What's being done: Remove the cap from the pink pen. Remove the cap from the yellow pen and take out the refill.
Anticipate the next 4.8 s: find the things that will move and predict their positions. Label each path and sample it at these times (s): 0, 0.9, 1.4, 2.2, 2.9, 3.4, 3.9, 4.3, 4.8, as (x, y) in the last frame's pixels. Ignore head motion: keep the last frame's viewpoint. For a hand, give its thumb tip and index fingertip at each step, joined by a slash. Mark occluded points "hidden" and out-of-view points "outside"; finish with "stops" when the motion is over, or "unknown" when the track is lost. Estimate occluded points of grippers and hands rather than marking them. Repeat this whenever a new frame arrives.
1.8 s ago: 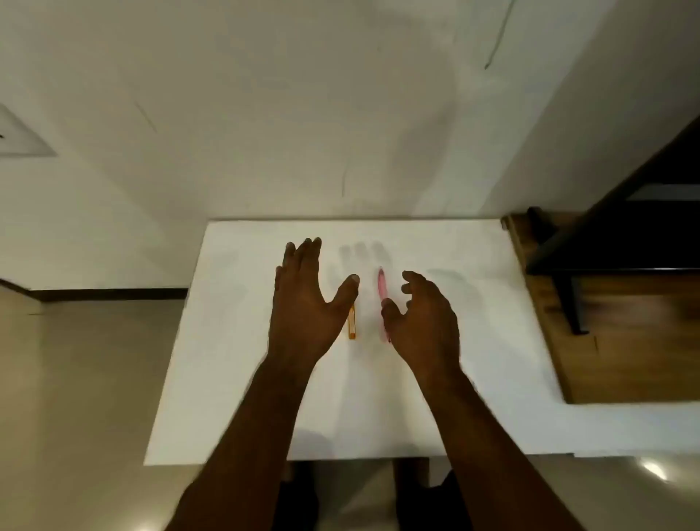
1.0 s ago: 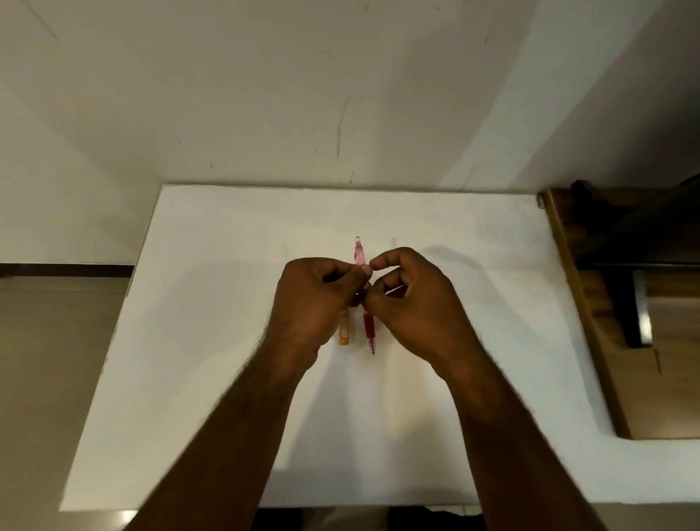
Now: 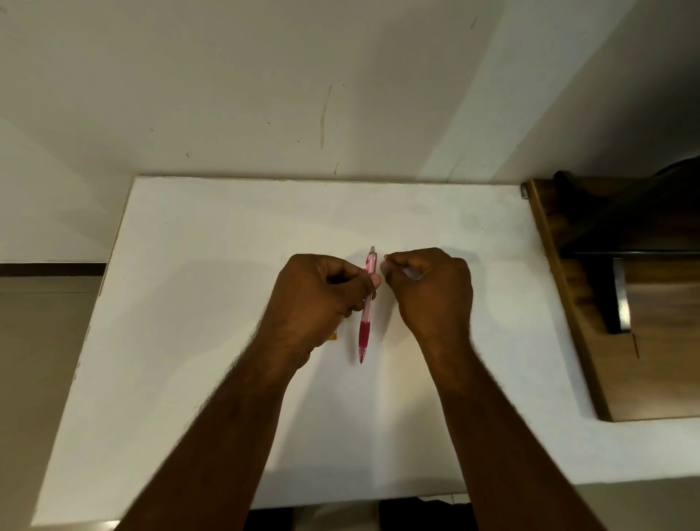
yellow lead refill case: (332, 336) (332, 336) (332, 336) (332, 336) (332, 336) (332, 336) (332, 336) (348, 282) (310, 271)
small orange cap: hidden hidden hidden hidden hidden hidden (330, 287) (355, 270) (328, 307)
left hand: (376, 271)/(373, 284) (379, 274)/(375, 285) (380, 276)/(376, 286) (380, 278)/(378, 289) (383, 282)/(378, 295) (376, 278)/(377, 290) (348, 296)/(317, 304) (357, 286)/(337, 291) (328, 275)/(308, 280)
right hand: (386, 258)/(389, 255) (401, 252)/(391, 264) (392, 262)/(389, 261) (384, 248)/(379, 255) (399, 264)/(398, 266) (373, 315)/(380, 303) (352, 307)/(376, 314) (359, 266)/(365, 265) (331, 298)/(331, 297)

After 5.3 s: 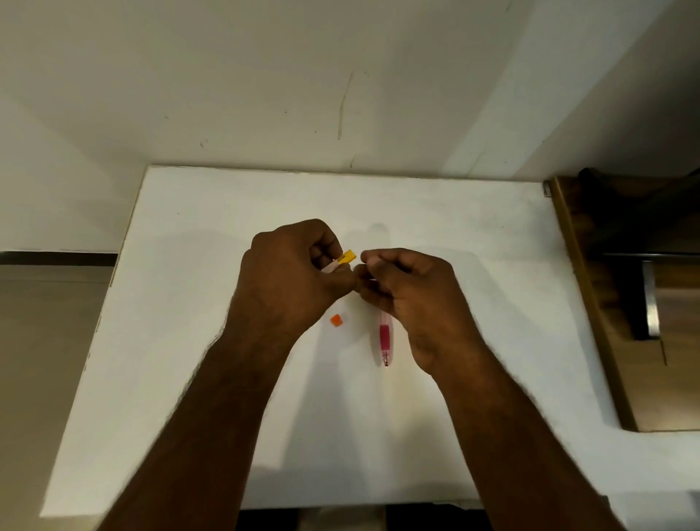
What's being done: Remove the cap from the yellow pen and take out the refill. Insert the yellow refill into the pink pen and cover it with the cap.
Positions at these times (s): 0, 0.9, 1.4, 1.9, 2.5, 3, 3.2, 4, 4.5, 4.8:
pink mechanical pencil: (385, 322) (385, 322) (385, 322) (385, 322) (385, 322) (382, 308) (371, 257) (352, 258) (347, 259) (347, 258)
yellow lead refill case: (337, 264) (359, 268) (354, 269) (344, 273) hidden hidden hidden hidden hidden hidden
thin pencil lead: hidden hidden (373, 255) (391, 240) (411, 236) (417, 230) (429, 221) (420, 221) (413, 225) hidden
left hand: (352, 271)/(339, 260) (353, 279)/(356, 265) (357, 273)/(354, 259) (344, 277)/(346, 265) (403, 279)/(371, 287) (391, 292)/(363, 302) (370, 267)/(350, 275) (363, 256)/(360, 247) (363, 256)/(357, 245) (357, 256)/(353, 248)
right hand: (372, 262)/(363, 258) (379, 256)/(376, 233) (389, 243)/(396, 206) (419, 225)/(440, 197) (448, 222)/(462, 201) (446, 216)/(460, 203) (455, 209)/(470, 197) (452, 207)/(470, 202) (438, 210)/(460, 205) (447, 219)/(442, 214)

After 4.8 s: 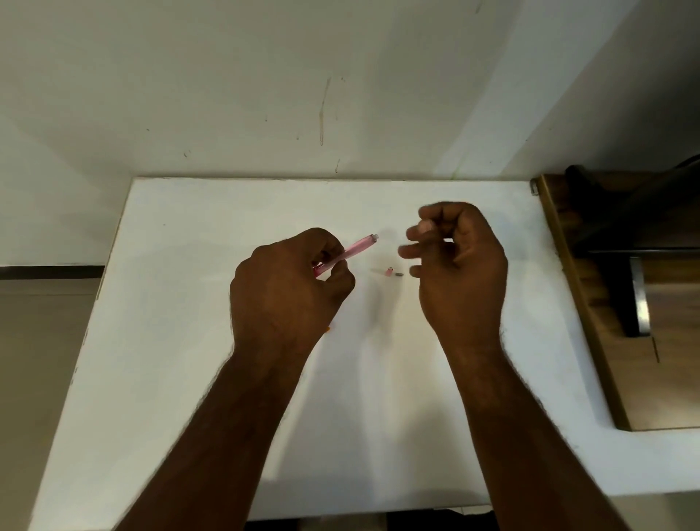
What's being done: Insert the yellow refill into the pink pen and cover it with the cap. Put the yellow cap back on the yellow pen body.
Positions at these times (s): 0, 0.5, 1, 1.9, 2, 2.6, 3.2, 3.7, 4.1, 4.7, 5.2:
pink mechanical pencil: (326, 266) (326, 267) (327, 265) (329, 266) (330, 267) (334, 268) (332, 269) (329, 268) (332, 271) (377, 292) (382, 301)
small pink cap: (389, 272) (389, 272) (389, 272) (389, 272) (389, 272) (389, 272) (388, 257) (386, 243) (379, 254) (381, 237) hidden
small grey eraser plug: (398, 275) (392, 259) (384, 239) (381, 243) (382, 244) (384, 255) (382, 250) (379, 246) hidden hidden hidden
yellow lead refill case: hidden hidden hidden hidden hidden hidden hidden hidden hidden (326, 287) (312, 291)
left hand: (340, 263)/(335, 255) (339, 266)/(337, 256) (345, 262)/(339, 254) (341, 264)/(339, 257) (342, 266)/(342, 258) (343, 266)/(348, 257) (340, 271)/(344, 265) (336, 269)/(339, 265) (337, 273)/(341, 267) (314, 251)/(324, 256) (295, 257)/(301, 258)
right hand: (428, 223)/(424, 218) (407, 265)/(403, 271) (391, 242)/(409, 223) (388, 249)/(412, 232) (390, 253)/(416, 234) (393, 251)/(403, 244) (392, 267)/(390, 257) (398, 250)/(411, 231) (387, 255)/(394, 240) (378, 256)/(380, 247) (321, 294)/(327, 286)

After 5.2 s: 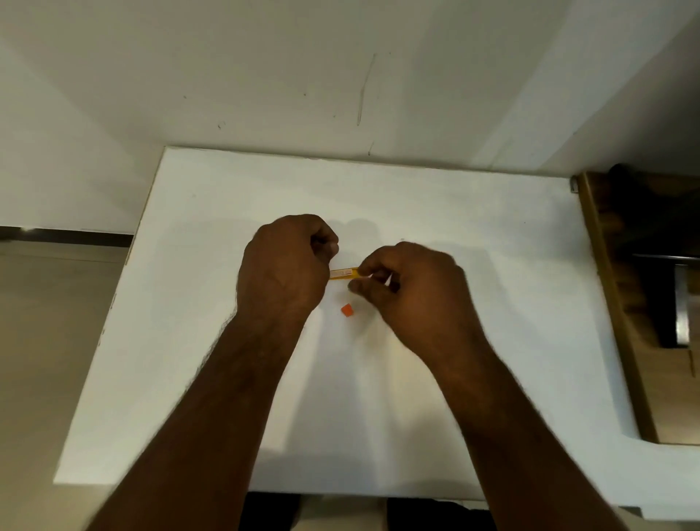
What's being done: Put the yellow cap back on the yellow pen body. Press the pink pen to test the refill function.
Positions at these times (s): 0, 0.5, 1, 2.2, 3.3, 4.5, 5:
pink mechanical pencil: (412, 290) (418, 300) (418, 300) (418, 300) (467, 233) (467, 253) (465, 248)
small pink cap: hidden hidden hidden (410, 244) hidden (520, 217) (519, 210)
yellow lead refill case: (341, 274) (357, 273) (373, 259) (375, 261) (370, 294) stops
small orange cap: (347, 310) (376, 281) (407, 250) (384, 250) hidden hidden hidden
left hand: (327, 239)/(332, 240) (353, 258)/(343, 247) (374, 264)/(368, 258) (381, 263)/(370, 257) (375, 236)/(355, 227) (380, 240)/(364, 228) (380, 240)/(365, 228)
right hand: (352, 278)/(357, 270) (374, 280)/(382, 279) (415, 248)/(403, 237) (413, 244)/(418, 223) (493, 187)/(447, 234) (516, 203)/(489, 235) (527, 197)/(480, 236)

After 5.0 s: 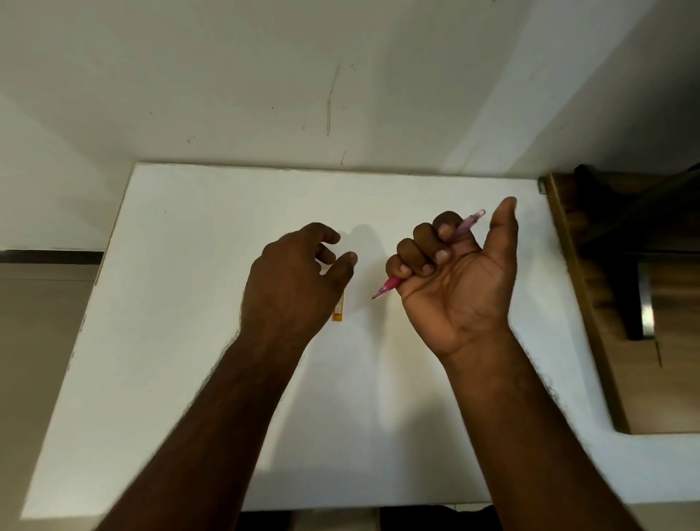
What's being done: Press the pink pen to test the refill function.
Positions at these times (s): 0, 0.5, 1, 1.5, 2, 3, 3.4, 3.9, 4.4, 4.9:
pink mechanical pencil: (429, 254) (430, 255) (433, 256) (435, 256) (434, 257) (438, 260) (436, 261) (438, 262) (441, 261) (425, 250)
small pink cap: (480, 214) (481, 222) (488, 225) (494, 224) (489, 223) (494, 229) (494, 232) (497, 237) (502, 234) (464, 201)
left hand: (351, 248)/(337, 237) (349, 249)/(334, 240) (348, 248)/(333, 240) (349, 248)/(334, 240) (349, 250)/(334, 242) (359, 278)/(337, 247) (371, 290)/(342, 249) (376, 291)/(347, 251) (371, 285)/(347, 249) (344, 293)/(342, 264)
right hand: (489, 201)/(444, 241) (480, 206)/(449, 243) (485, 209)/(457, 246) (494, 207)/(458, 246) (488, 208)/(455, 247) (492, 215)/(464, 244) (492, 220)/(463, 248) (494, 226)/(471, 251) (500, 222)/(470, 251) (435, 219)/(428, 220)

